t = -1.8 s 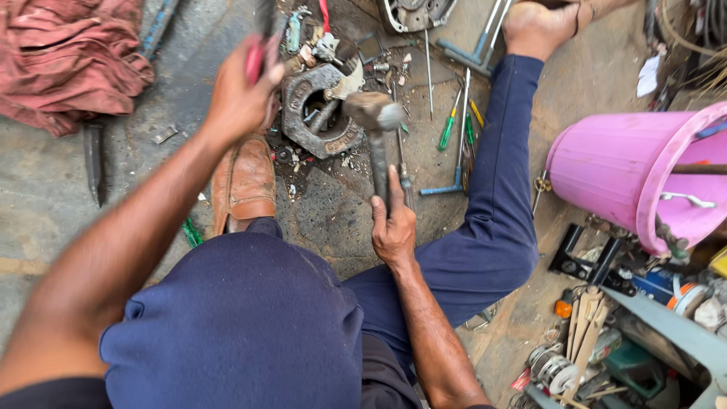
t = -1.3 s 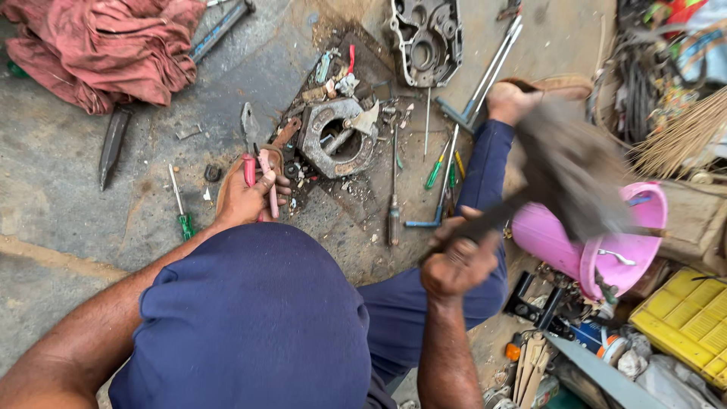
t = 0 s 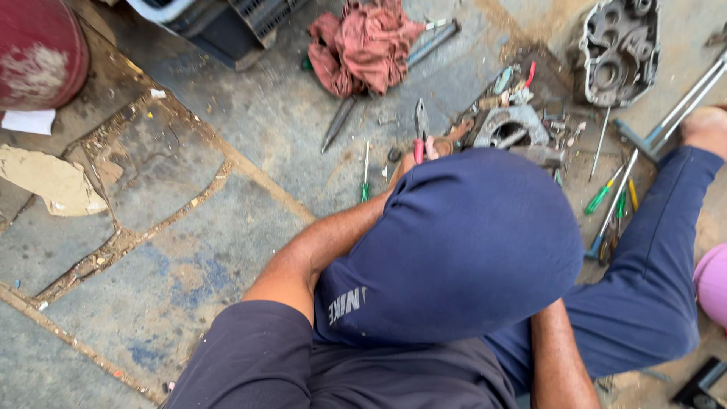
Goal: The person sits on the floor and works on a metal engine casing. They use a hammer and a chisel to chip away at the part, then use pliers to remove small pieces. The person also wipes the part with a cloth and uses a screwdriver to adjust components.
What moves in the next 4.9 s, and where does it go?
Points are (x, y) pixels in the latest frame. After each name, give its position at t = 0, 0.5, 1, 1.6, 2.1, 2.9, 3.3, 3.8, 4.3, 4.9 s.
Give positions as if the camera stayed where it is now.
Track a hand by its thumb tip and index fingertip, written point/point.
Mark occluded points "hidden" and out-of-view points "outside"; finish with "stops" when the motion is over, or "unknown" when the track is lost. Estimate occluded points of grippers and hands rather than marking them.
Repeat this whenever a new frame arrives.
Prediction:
steel hammer: (541, 158) (518, 172) (540, 155) (541, 165) (542, 175) (529, 179) (525, 180) (534, 177) (546, 173) (546, 173)
pliers with red and pink handles: (421, 134) (412, 136) (416, 138) (428, 164) (406, 149) (409, 148) (410, 149) (413, 159) (427, 151) (431, 145)
left hand: (438, 153)/(436, 159) (440, 160)/(437, 169) (431, 147)/(425, 160) (433, 169)/(427, 172) (409, 167)/(412, 168) (408, 168)/(411, 169) (412, 169)/(412, 168) (414, 168)/(416, 168) (439, 172)/(435, 160) (445, 165)/(441, 156)
right hand: (527, 224)/(508, 226) (514, 219)/(495, 219) (509, 224)/(503, 220) (482, 210)/(486, 216) (496, 210)/(499, 215) (490, 216)/(504, 222) (492, 220)/(502, 226) (484, 172)/(489, 153) (492, 159)/(495, 154) (497, 155)/(509, 156)

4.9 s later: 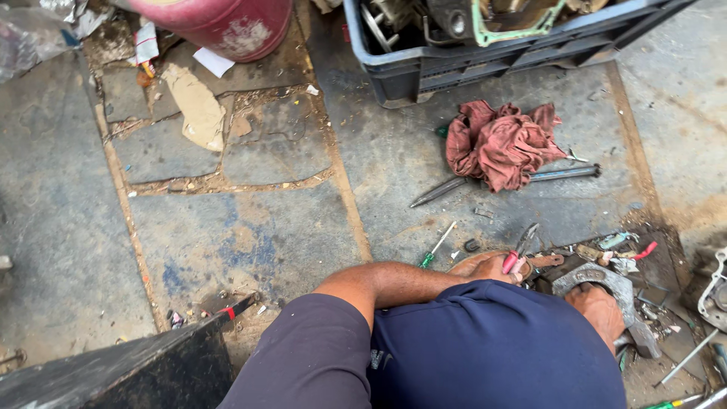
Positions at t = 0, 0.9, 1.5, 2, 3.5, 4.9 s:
pliers with red and pink handles: (517, 253) (526, 243) (540, 207) stops
left hand: (519, 278)/(517, 268) (516, 263)/(516, 265) (471, 229)/(474, 216) (294, 169)/(281, 163) (288, 167)/(274, 167) unknown
right hand: (575, 299)/(585, 306) (616, 330)/(615, 327) (590, 314)/(594, 314) (646, 320)/(646, 315) (309, 193)/(290, 152) (313, 186)/(294, 152)

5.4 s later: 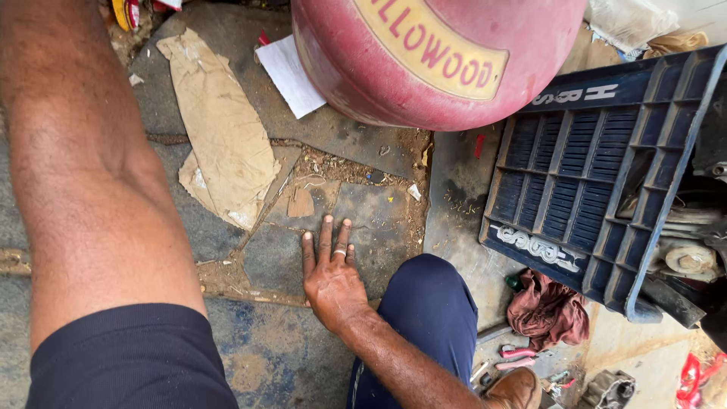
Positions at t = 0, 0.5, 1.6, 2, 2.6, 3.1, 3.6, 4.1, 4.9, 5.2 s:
broken flat metal fragment: hidden hidden (181, 175) (283, 247) (422, 344) (508, 405) outside outside outside outside
right hand: (332, 275)/(310, 231) (335, 271)/(311, 230) (431, 401)/(457, 351) outside outside outside outside outside outside outside

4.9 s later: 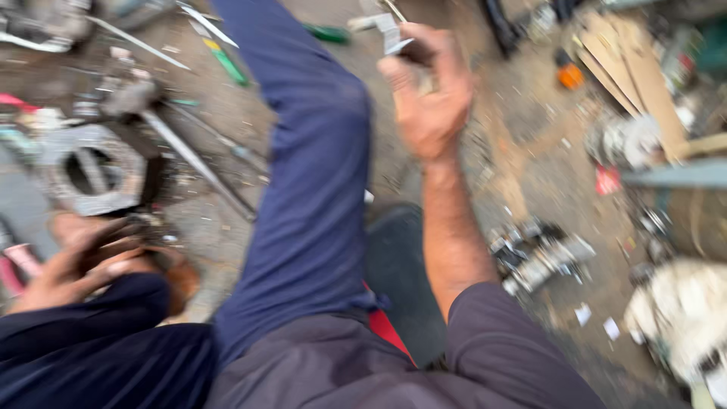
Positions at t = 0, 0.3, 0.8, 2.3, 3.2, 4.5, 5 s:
broken flat metal fragment: (393, 38) (495, 158) (444, 174) hidden hidden (501, 222) (501, 222)
hexagonal iron weight: (93, 170) (93, 170) (93, 170) (118, 175) (119, 140) stops
left hand: (168, 265)/(171, 240) (181, 270)/(181, 244) (206, 249)/(207, 224) (137, 222)/(117, 201) (86, 243)/(78, 239) (16, 382)/(26, 310) (15, 394)/(23, 325)
right hand: (387, 61)/(404, 32) (480, 153)/(496, 139) (434, 173)/(436, 172) (180, 188)/(165, 174) (162, 216)/(158, 206) (107, 85)/(43, 96) (110, 60)/(58, 40)

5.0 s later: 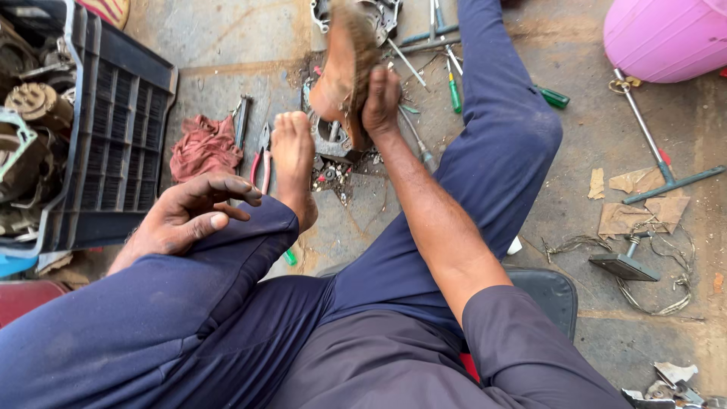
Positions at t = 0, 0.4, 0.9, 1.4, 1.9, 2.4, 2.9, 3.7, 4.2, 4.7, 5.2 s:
hexagonal iron weight: (332, 136) (332, 136) (332, 136) (351, 168) (361, 168) stops
metal engine casing: (381, 17) (381, 17) (381, 17) (381, 17) (381, 17) (381, 17) (381, 17) (325, 28) (280, 27) (255, 63) (270, 87)
left hand: (221, 220)/(244, 191) (228, 215)/(250, 189) (217, 216)/(241, 187) (270, 231)/(291, 215) (303, 231)/(305, 224) (304, 258)/(316, 230) (329, 228)/(335, 208) (323, 186)/(323, 183) (351, 200)/(354, 198) (329, 190)/(365, 198) (340, 188)/(361, 201)
right hand: (373, 74)/(351, 59) (379, 89)/(346, 81) (336, 130)/(302, 136) (368, 167)/(370, 166) (380, 173)/(400, 142) (417, 141)/(431, 129) (439, 142)/(445, 123) (426, 108)/(439, 103) (413, 125)/(416, 136) (357, 203)/(352, 206) (354, 214)/(347, 220)

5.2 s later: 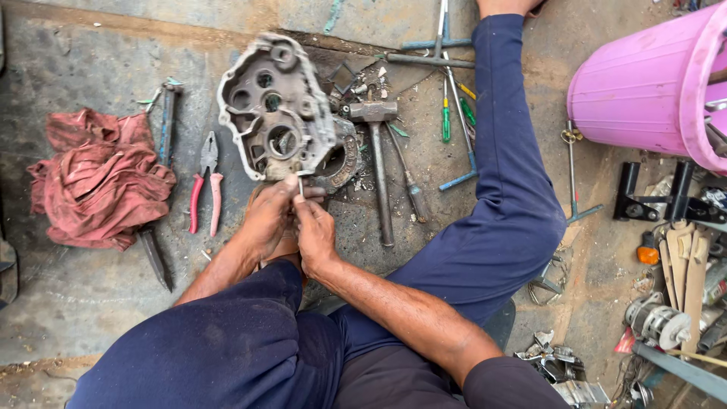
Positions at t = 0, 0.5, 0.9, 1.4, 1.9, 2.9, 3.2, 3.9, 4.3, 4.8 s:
steel hammer: (376, 142) (376, 142) (376, 142) (376, 142) (376, 142) (376, 142) (376, 142) (399, 107) stops
hexagonal iron weight: (338, 159) (338, 159) (338, 159) (338, 159) (338, 155) (337, 149) (320, 149) (341, 108) (346, 104) (350, 104)
metal engine casing: (276, 109) (272, 107) (278, 102) (287, 126) (296, 140) (283, 117) (184, 86) (177, 111) (209, 111) (200, 114)
left hand: (290, 177)/(312, 189) (265, 160)/(292, 174) (263, 156)/(266, 177) (263, 180)/(258, 196) (283, 197)/(260, 207) (271, 186)/(254, 176) (214, 174)/(199, 172) (211, 202)/(200, 206) (233, 202)/(221, 208) (225, 206)/(210, 205)
right hand: (300, 201)/(290, 209) (286, 219)/(291, 220) (320, 222)/(322, 219) (360, 180)/(365, 177) (368, 179)/(384, 176) (313, 196)/(342, 181) (306, 191)/(369, 156) (395, 119)/(445, 100) (330, 177)/(293, 116) (322, 136)/(318, 78)

